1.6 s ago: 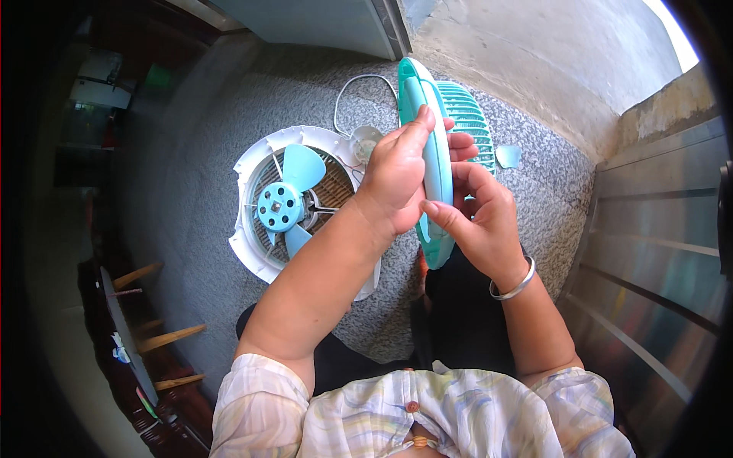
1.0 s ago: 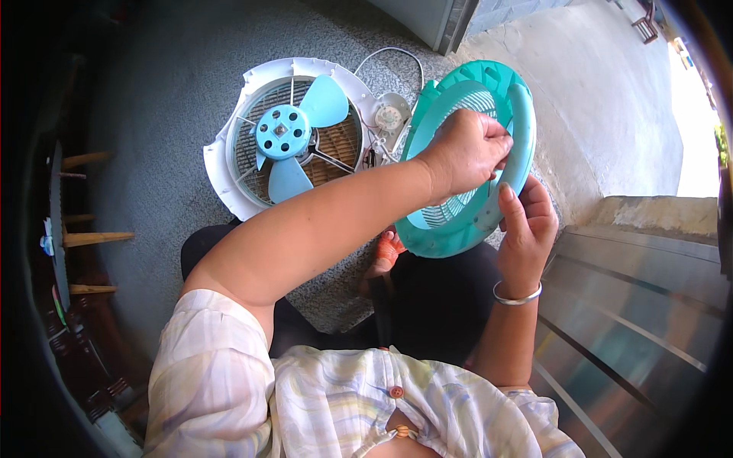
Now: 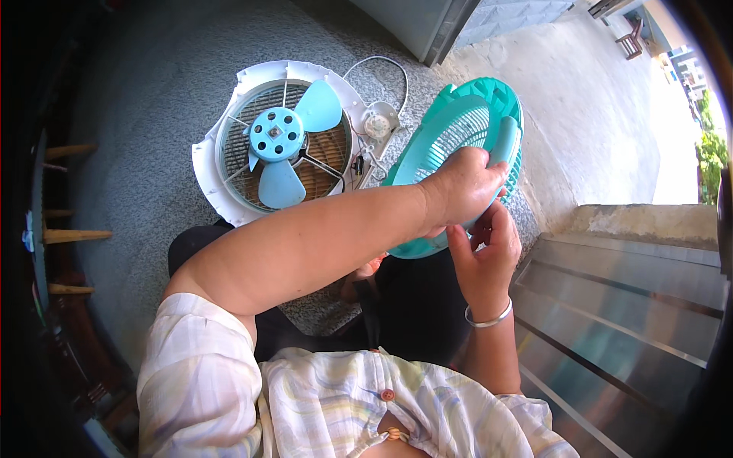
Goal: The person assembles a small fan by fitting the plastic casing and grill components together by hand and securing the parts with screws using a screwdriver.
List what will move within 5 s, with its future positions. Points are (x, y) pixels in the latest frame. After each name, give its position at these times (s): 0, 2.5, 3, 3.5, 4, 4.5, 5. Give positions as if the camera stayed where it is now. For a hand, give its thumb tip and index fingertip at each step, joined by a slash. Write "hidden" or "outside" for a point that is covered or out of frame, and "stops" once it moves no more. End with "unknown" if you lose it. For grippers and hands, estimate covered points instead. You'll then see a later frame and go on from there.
teal fan casing with grill: (460, 155) (251, 111) (282, 146) (290, 146) (294, 142) (296, 147) (298, 153)
left hand: (506, 168)/(504, 185) (83, 91)/(110, 83) (184, 101)/(199, 112) (222, 81)/(231, 91) (230, 80)/(237, 91) stops
right hand: (449, 225)/(476, 207) (617, 64)/(596, 53) (434, 157)/(404, 143) (418, 191)/(396, 175) (408, 188)/(384, 176) (410, 183)/(385, 171) (410, 182)/(384, 171)

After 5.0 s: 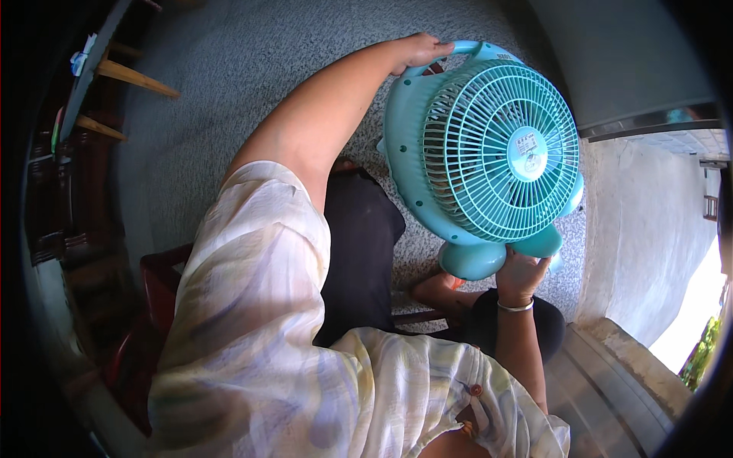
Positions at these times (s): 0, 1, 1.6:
teal fan casing with grill: (483, 160) (469, 154) (464, 154)
left hand: (456, 49)/(447, 57) (375, 83)/(384, 96) (360, 90)/(368, 99)
right hand: (552, 247)/(534, 221) (576, 195)/(549, 179) (549, 210)/(524, 208)

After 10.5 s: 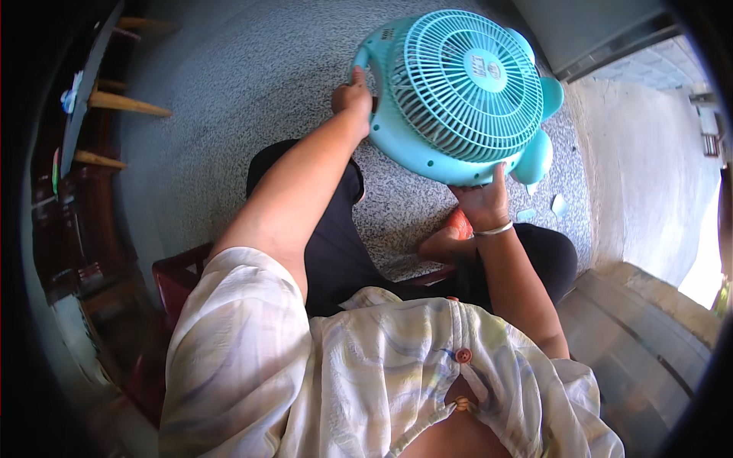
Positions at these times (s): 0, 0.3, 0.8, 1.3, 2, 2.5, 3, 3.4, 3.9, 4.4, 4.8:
teal fan casing with grill: (456, 97) (454, 95) (462, 86) (473, 82) (468, 87) (462, 94) (450, 107) (448, 112) (448, 114) (444, 118) (442, 116)
white fan housing with motor and blue blades: (447, 112) (438, 106) (447, 112) (457, 118) (451, 123) (446, 123) (441, 123) (444, 129) (447, 130) (443, 133) (440, 131)
left hand: (356, 67)/(360, 93) (360, 72)/(366, 88) (394, 63)/(404, 60) (405, 57)/(418, 57) (391, 56)/(412, 62) (379, 80)/(400, 87) (376, 126)/(388, 138) (387, 153)/(395, 160) (395, 163)/(403, 168) (400, 166)/(399, 165) (402, 168)/(398, 162)
right hand: (502, 161)/(474, 159) (510, 151)/(485, 143) (533, 139)/(507, 135) (541, 133)/(515, 131) (536, 140)/(508, 127) (531, 148)/(508, 133) (530, 149)/(516, 138) (524, 145)/(512, 134) (482, 173)/(465, 162) (475, 176)/(460, 167) (476, 176)/(466, 169)

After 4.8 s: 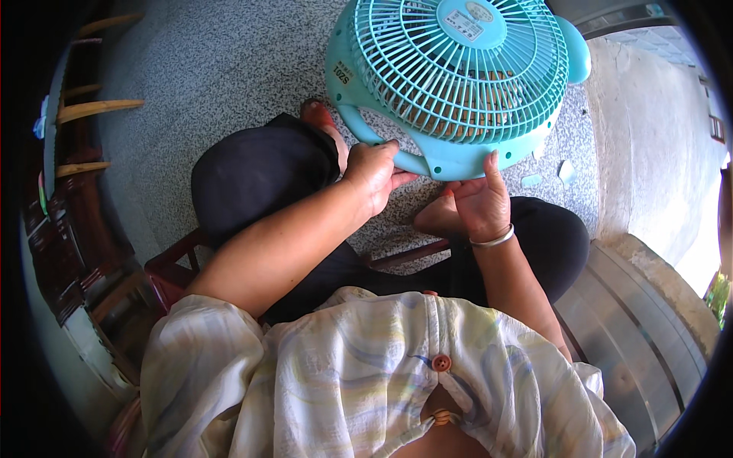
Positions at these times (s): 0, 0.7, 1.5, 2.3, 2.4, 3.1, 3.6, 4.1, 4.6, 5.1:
teal fan casing with grill: (450, 76) (447, 57) (441, 62) (442, 68) (442, 64) (441, 45) (444, 50) (443, 55) (436, 47) (439, 41)
white fan housing with motor and blue blades: (448, 95) (454, 72) (439, 82) (440, 87) (439, 82) (429, 63) (433, 69) (434, 74) (426, 68) (431, 60)
left hand: (399, 142)/(394, 132) (372, 143)/(372, 132) (394, 147)/(392, 137) (390, 146)/(395, 143) (392, 148)/(398, 145) (429, 139)/(423, 143) (406, 123)/(426, 141) (399, 131)/(406, 139) (354, 96)/(389, 104) (380, 110)/(391, 117)
right hand: (493, 154)/(479, 142) (553, 126)/(508, 114) (551, 107)/(525, 96) (521, 135)/(485, 116) (515, 140)/(483, 119) (491, 157)/(460, 148) (490, 156)/(465, 147) (483, 162)/(463, 155) (500, 158)/(473, 150) (497, 160)/(476, 153)

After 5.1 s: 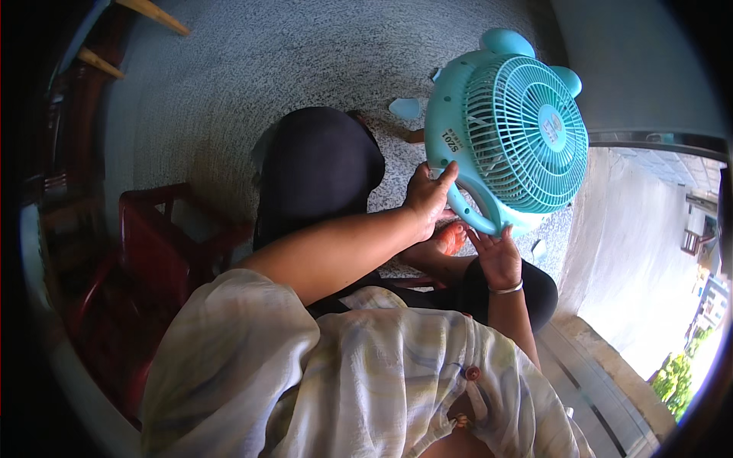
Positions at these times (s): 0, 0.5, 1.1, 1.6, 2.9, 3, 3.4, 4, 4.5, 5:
teal fan casing with grill: (507, 132) (507, 148) (497, 149) (475, 115) (490, 155) (495, 157) (505, 157) stops
white fan housing with motor and blue blades: (496, 142) (499, 161) (490, 161) (471, 130) (485, 168) (489, 169) (499, 170) stops
left hand: (453, 164)/(452, 170) (453, 191)/(448, 183) (436, 184)/(435, 174) (405, 164)/(403, 159) (434, 189)/(436, 182) (436, 189)/(437, 183) (446, 183)/(444, 179) (453, 186)/(450, 184) stops
right hand: (510, 226)/(495, 216) (483, 245)/(474, 234) (525, 288)/(525, 286) (492, 280)/(491, 280) (488, 270)/(489, 271) (501, 270)/(502, 271) (561, 265)/(564, 259) (489, 234)/(497, 230) (497, 245)/(503, 239) (487, 250)/(493, 234)

